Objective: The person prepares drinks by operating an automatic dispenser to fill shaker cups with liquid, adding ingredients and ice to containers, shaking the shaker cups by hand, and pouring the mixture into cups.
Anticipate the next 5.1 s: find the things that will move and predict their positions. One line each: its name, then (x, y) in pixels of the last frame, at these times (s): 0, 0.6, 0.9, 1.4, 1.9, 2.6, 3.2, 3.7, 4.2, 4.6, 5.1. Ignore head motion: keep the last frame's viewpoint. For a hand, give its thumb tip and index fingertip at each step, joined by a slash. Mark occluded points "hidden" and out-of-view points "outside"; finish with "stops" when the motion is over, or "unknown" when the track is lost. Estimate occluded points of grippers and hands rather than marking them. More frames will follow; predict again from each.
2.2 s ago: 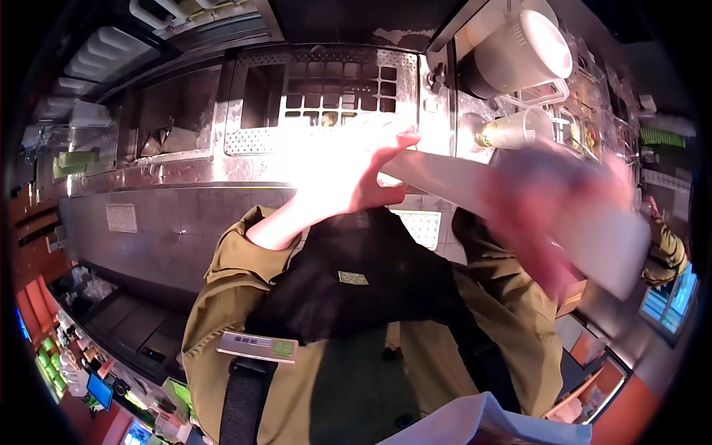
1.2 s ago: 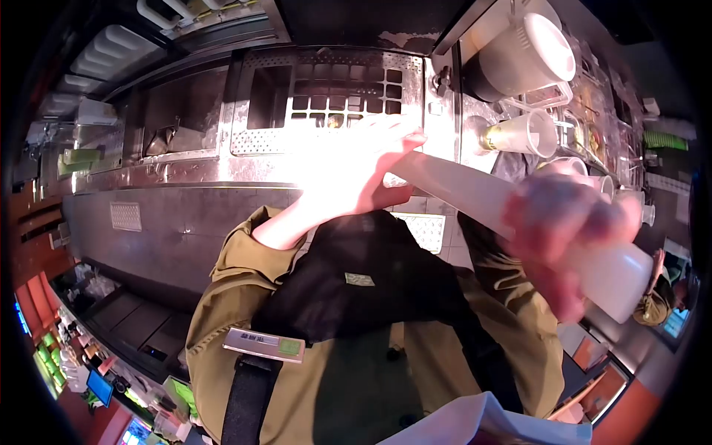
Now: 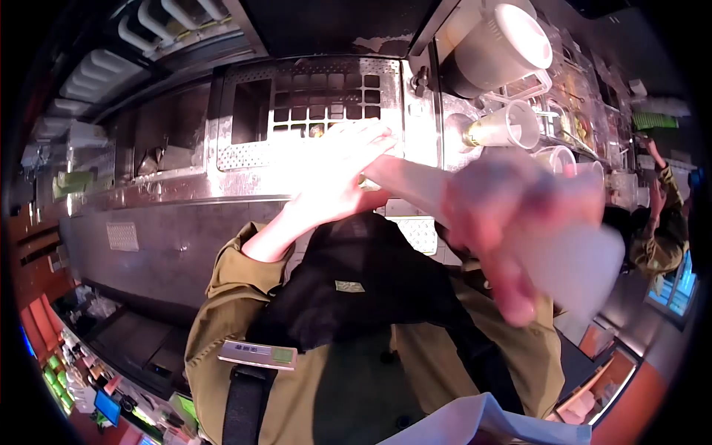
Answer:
white plastic muddler: (489, 217) (413, 172) (416, 167) (399, 162) (625, 288) (433, 121) hidden hidden hidden (433, 111) (433, 111)
clear shaker cup: (362, 172) (361, 181) (362, 179) (364, 175) (367, 171) (328, 90) (316, 19) (332, 11) (327, 14) (309, 10) (324, 11)
left hand: (382, 188)/(392, 141) (371, 184)/(383, 141) (384, 193)/(384, 148) (377, 204)/(374, 158) (387, 203)/(384, 120) (334, 64)/(278, 25) outside outside outside outside outside
right hand: (387, 180)/(390, 162) (379, 204)/(393, 160) (380, 204)/(386, 152) (370, 196)/(374, 152) unknown

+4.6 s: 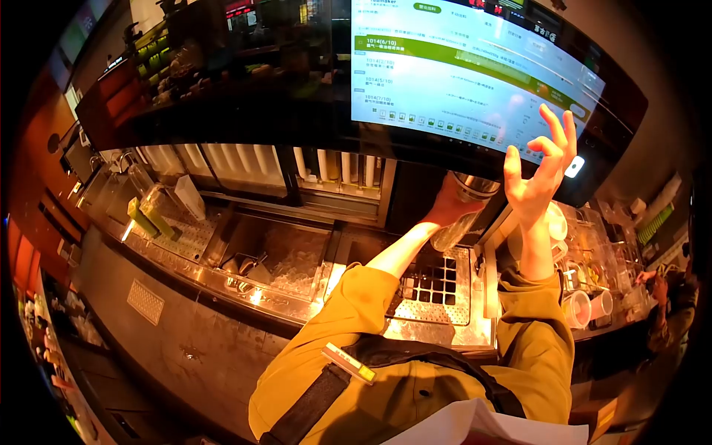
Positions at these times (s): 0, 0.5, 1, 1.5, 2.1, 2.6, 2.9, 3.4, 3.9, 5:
clear shaker cup: (461, 214) (461, 214) (458, 216) (464, 215) (467, 219) (468, 217) (468, 218) (466, 219) (462, 223) (453, 233)
translucent cup with fruit pieces: (548, 284) (548, 284) (548, 284) (548, 284) (541, 288) (541, 287) (540, 288) (540, 287) (542, 287) (525, 255)
left hand: (485, 208)/(467, 155) (484, 206)/(463, 159) (487, 204)/(472, 155) (483, 206)/(475, 175) (476, 211)/(469, 174) (479, 213)/(473, 177) (481, 212)/(472, 177) (480, 215)/(468, 177) (473, 223)/(455, 182) (453, 241)/(456, 196)
right hand: (515, 146)/(534, 146) (516, 144)/(532, 141) (499, 166)/(511, 167) (489, 303)/(490, 299) (518, 297)/(552, 303) (523, 289)/(547, 294) (521, 292)/(545, 295) (522, 291)/(544, 294) (524, 292)/(542, 292) (511, 277)/(533, 256)

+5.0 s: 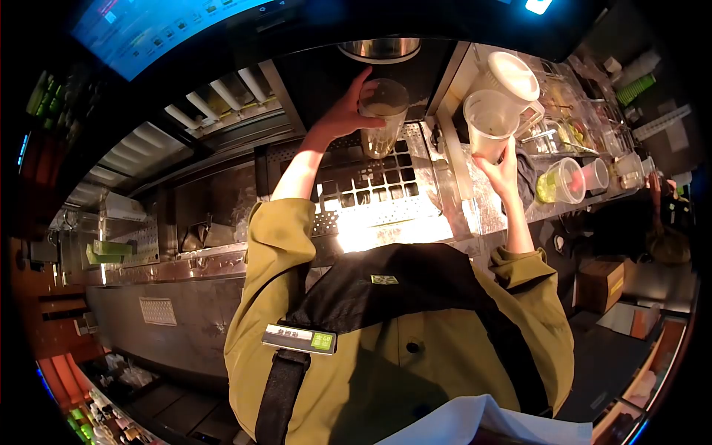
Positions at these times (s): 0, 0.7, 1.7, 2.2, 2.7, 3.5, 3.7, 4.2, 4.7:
translucent cup with fruit pieces: (489, 125) (479, 124) (491, 140) (517, 161) (515, 147) stops
left hand: (384, 128)/(371, 70) (392, 127)/(370, 78) (393, 127)/(368, 80) (386, 125)/(370, 80) (389, 126)/(368, 81) (392, 126)/(368, 80) (394, 127)/(368, 80) (395, 125)/(368, 81) (404, 142)/(370, 93)
right hand: (476, 156)/(500, 125) (469, 159)/(493, 122) (471, 168)/(495, 143) (494, 174)/(522, 163) (499, 156)/(520, 151) (575, 198)/(567, 203) (572, 193)/(564, 197) (574, 195)/(566, 201) (580, 208)/(576, 207)

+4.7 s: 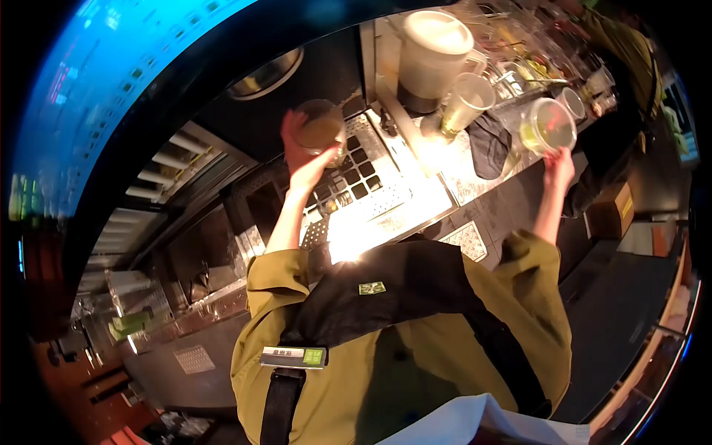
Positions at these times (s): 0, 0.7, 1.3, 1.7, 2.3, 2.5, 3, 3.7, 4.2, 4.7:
clear shaker cup: (320, 132) (392, 174) (368, 205) (402, 199) (416, 200) (409, 207) (268, 308) (161, 363) (146, 340) (143, 330)
clear measuring jug with green fruit pulp: (546, 127) (448, 133) (411, 163) (400, 189) (438, 194) (419, 228) (208, 354) (128, 327) (126, 304) (126, 304)
metal ice scoop: (198, 285) (198, 285) (198, 285) (198, 285) (198, 285) (198, 285) (198, 285) (198, 285) (198, 285) (199, 252)
left hand: (340, 146)/(290, 111) (394, 213)/(360, 139) (364, 256)/(331, 178) (408, 252)/(362, 178) (437, 243)/(390, 179) (431, 262)/(366, 195) (275, 353)/(214, 327) (157, 374)/(143, 379) (138, 343)/(129, 355) (138, 336)/(127, 345)
right hand: (560, 147)/(555, 147) (494, 162)/(496, 156) (457, 197)/(470, 190) (440, 238)/(450, 231) (461, 255)/(462, 255) (450, 278)/(447, 283) (286, 369)/(269, 385) (125, 320)/(129, 323) (154, 292)/(159, 284) (204, 243)/(213, 237)

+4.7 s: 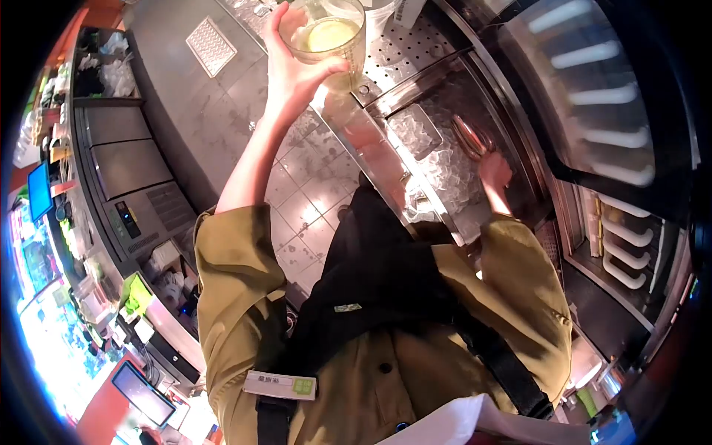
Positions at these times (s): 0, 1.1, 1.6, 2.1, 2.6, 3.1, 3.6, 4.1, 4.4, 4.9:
clear shaker cup: (328, 39) (351, 46) stops
metal ice scoop: (472, 139) (475, 110) (515, 62) (437, 184) (482, 157) (448, 27) (452, 43) (426, 130) (415, 133) hidden
left hand: (343, 58)/(284, 7) (365, 52)/outside (363, 52)/outside outside outside outside outside (229, 19)/(230, 5) outside outside
right hand: (484, 150)/(488, 160) (515, 121)/(510, 134) (566, 65)/(576, 66) (447, 189)/(448, 189) (515, 166)/(513, 167) (515, 34)/(527, 44) (507, 61)/(503, 69) (458, 134)/(466, 141) (476, 126)/(481, 127) outside

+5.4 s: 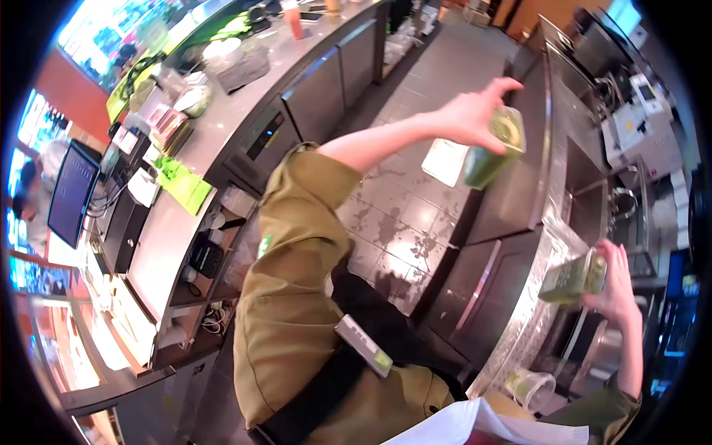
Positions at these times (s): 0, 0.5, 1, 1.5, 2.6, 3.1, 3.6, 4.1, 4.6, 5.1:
clear shaker cup: (506, 405) (506, 405) (506, 405) (506, 405) (506, 405) (506, 405) (514, 425) (502, 408) (560, 344) (572, 351)
square cup of green drink: (494, 148) (233, 68) (201, 89) (209, 94) stops
square cup of green drink: (574, 278) (310, 34) (266, 33) stops
clear shaker lid: hidden hidden hidden hidden hidden (546, 441) outside (537, 436) (502, 443) outside
left hand: (502, 153)/(513, 84) (232, 66)/(214, 42) (200, 86)/(179, 73) (229, 65)/(216, 54) (547, 289)/(552, 285) (553, 364)/(560, 367) (514, 440)/(546, 427) (493, 386)/(478, 407) (607, 356)/(613, 371) (631, 347)/(631, 329)
right hand: (589, 298)/(602, 243) (323, 34)/(306, 12) (271, 27)/(255, 19) (338, 64)/(353, 51) (582, 250)/(592, 258) (545, 438)/outside (544, 442)/(554, 444) (545, 438)/(541, 424) outside outside

